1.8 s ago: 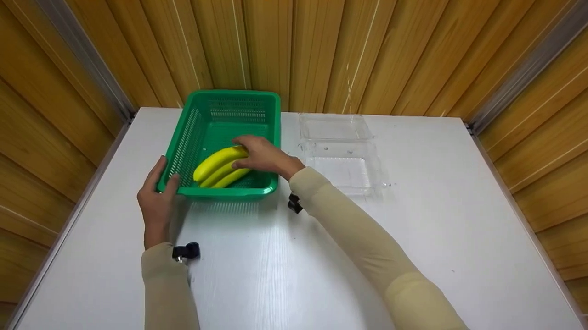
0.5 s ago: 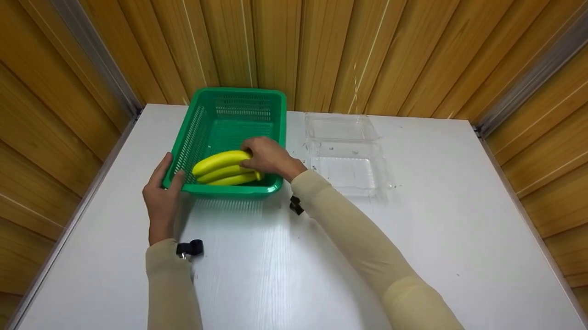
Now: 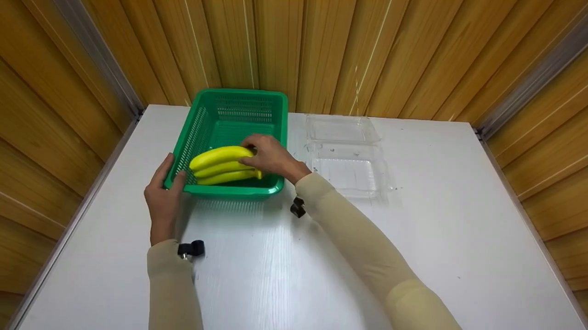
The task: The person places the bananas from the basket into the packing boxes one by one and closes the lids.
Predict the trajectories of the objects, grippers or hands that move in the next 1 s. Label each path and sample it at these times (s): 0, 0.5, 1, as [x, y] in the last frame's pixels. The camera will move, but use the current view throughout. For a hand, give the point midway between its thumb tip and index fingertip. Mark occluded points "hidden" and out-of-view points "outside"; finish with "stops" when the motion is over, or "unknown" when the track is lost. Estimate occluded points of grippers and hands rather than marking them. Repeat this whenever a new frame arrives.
bunch of yellow bananas: [226, 165] [232, 152] [244, 148]
right hand: [244, 158] [251, 146] [264, 142]

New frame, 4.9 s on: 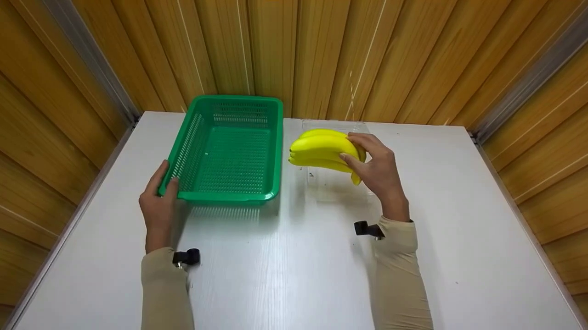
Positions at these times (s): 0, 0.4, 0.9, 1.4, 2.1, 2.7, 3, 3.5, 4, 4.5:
bunch of yellow bananas: [326, 151] [331, 151] [337, 152] [339, 152] [340, 154] [342, 155] [343, 156] [344, 158] [344, 160] [343, 163]
right hand: [348, 150] [353, 150] [358, 150] [360, 150] [361, 151] [363, 152] [365, 153] [364, 155] stops

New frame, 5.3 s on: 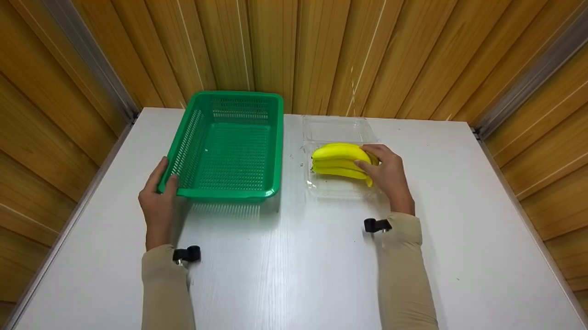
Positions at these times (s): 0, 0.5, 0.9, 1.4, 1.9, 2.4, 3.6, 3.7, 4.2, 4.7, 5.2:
left hand: [174, 168] [174, 168] [173, 169] [173, 168] [174, 168] [173, 168] [174, 167] [173, 167] [171, 159] [205, 150] [251, 147]

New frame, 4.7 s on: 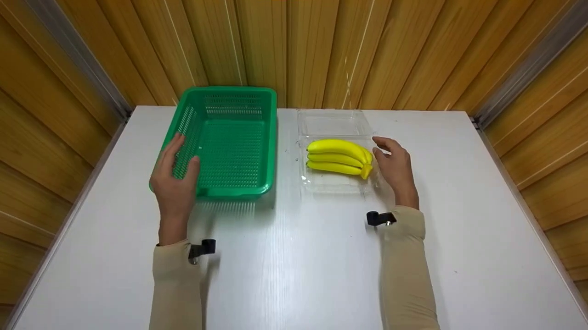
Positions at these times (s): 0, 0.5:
left hand: [195, 149] [241, 144]

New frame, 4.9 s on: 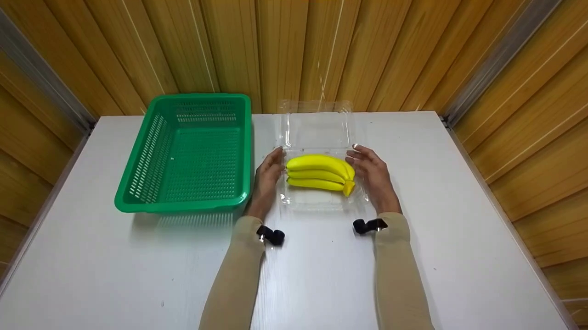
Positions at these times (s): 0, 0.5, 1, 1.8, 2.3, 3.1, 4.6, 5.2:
clear plastic clamshell box: [320, 159] [321, 156] [322, 157] [322, 164] [323, 168] [323, 176] stops
left hand: [286, 159] [286, 159] [285, 158] [284, 157] [284, 157] [284, 159] [283, 170] [283, 180]
right hand: [360, 155] [359, 156] [360, 155] [360, 155] [360, 155] [360, 157] [368, 168] [367, 179]

